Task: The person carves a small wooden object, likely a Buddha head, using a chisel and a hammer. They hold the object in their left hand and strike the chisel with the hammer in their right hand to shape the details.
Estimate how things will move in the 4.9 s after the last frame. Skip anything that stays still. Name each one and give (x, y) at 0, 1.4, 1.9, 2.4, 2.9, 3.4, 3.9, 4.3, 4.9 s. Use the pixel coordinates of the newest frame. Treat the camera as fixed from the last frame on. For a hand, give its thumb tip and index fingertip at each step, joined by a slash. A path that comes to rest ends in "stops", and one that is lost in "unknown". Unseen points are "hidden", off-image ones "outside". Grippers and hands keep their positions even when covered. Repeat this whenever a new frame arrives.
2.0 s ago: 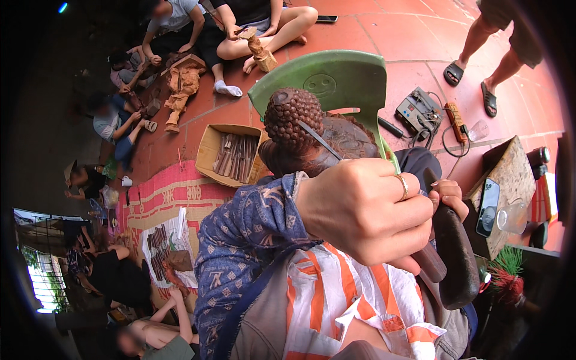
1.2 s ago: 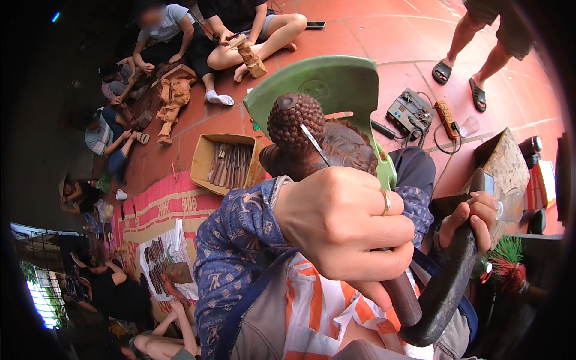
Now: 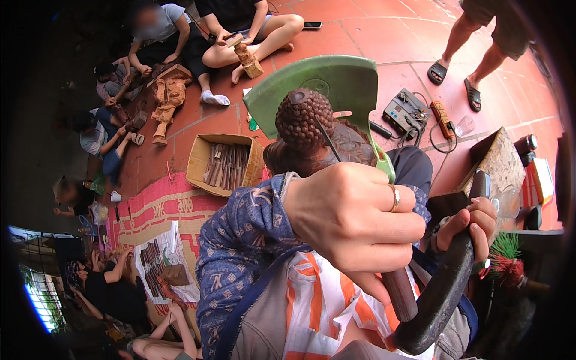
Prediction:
wood-handled chisel: (367, 220) (349, 202) (423, 149) (412, 135) (413, 72) (399, 54) (400, 57) (380, 44) (406, 99)
dark wooden mallet stick: (450, 265) hidden (375, 190) stops
left hand: (386, 285)/(376, 239) (354, 218)/(347, 194) (361, 198)/(347, 186) (358, 183)/(346, 174) (343, 155)/(263, 87) (341, 147)/(267, 89) (340, 148)/(265, 88) (338, 146)/(268, 88) (344, 147)/(271, 86)
right hand: (463, 210)/(476, 226) (387, 183)/(392, 167) (471, 151)/(437, 123) (397, 152)/(388, 139) (393, 65)/(386, 74) (360, 63)/(365, 65) (357, 70)/(367, 72) (353, 56)/(359, 62) (374, 89)/(367, 88)

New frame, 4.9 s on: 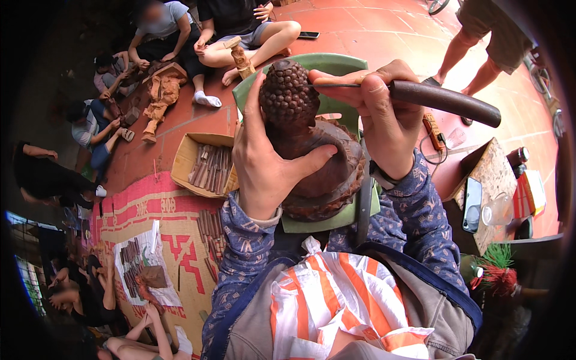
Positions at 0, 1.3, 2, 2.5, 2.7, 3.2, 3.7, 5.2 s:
wood-handled chisel: (405, 92) (412, 130) (386, 166) (380, 174) (378, 161) (367, 158) (375, 159) (388, 150)
left hand: (333, 148)/(258, 76) (324, 177)/(245, 112) (313, 145)/(249, 52) (338, 128)/(298, 60) (336, 126)/(293, 65) (331, 124)/(289, 65) (332, 127)/(290, 65) (334, 122)/(290, 66)
right hand: (370, 79)/(362, 79) (379, 124)/(376, 132) (378, 182)/(362, 169) (370, 177)/(350, 167) (387, 164)/(357, 163) (355, 165)/(346, 163) (371, 164)/(354, 160) (389, 139)/(371, 153)

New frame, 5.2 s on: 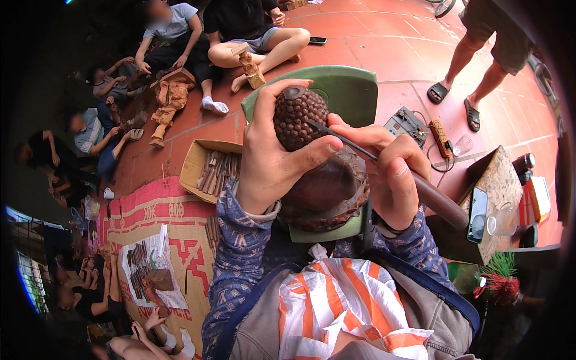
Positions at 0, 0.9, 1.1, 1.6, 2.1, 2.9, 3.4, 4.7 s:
wood-handled chisel: (396, 173) (392, 177) (382, 168) (390, 183) (394, 168) (375, 192) (375, 205) (379, 200)
left hand: (344, 143)/(301, 85) (342, 141)/(299, 85) (342, 139)/(300, 83) (344, 145)/(299, 83) (342, 139)/(301, 83) (338, 146)/(303, 84) (339, 147)/(304, 82) (338, 156)/(306, 86)
right hand: (397, 163)/(379, 174) (383, 178)/(370, 181) (377, 174)/(365, 175) (375, 192)/(370, 184) (379, 183)/(375, 176) (356, 205)/(353, 190) (360, 207)/(358, 197) (384, 197)/(361, 195)

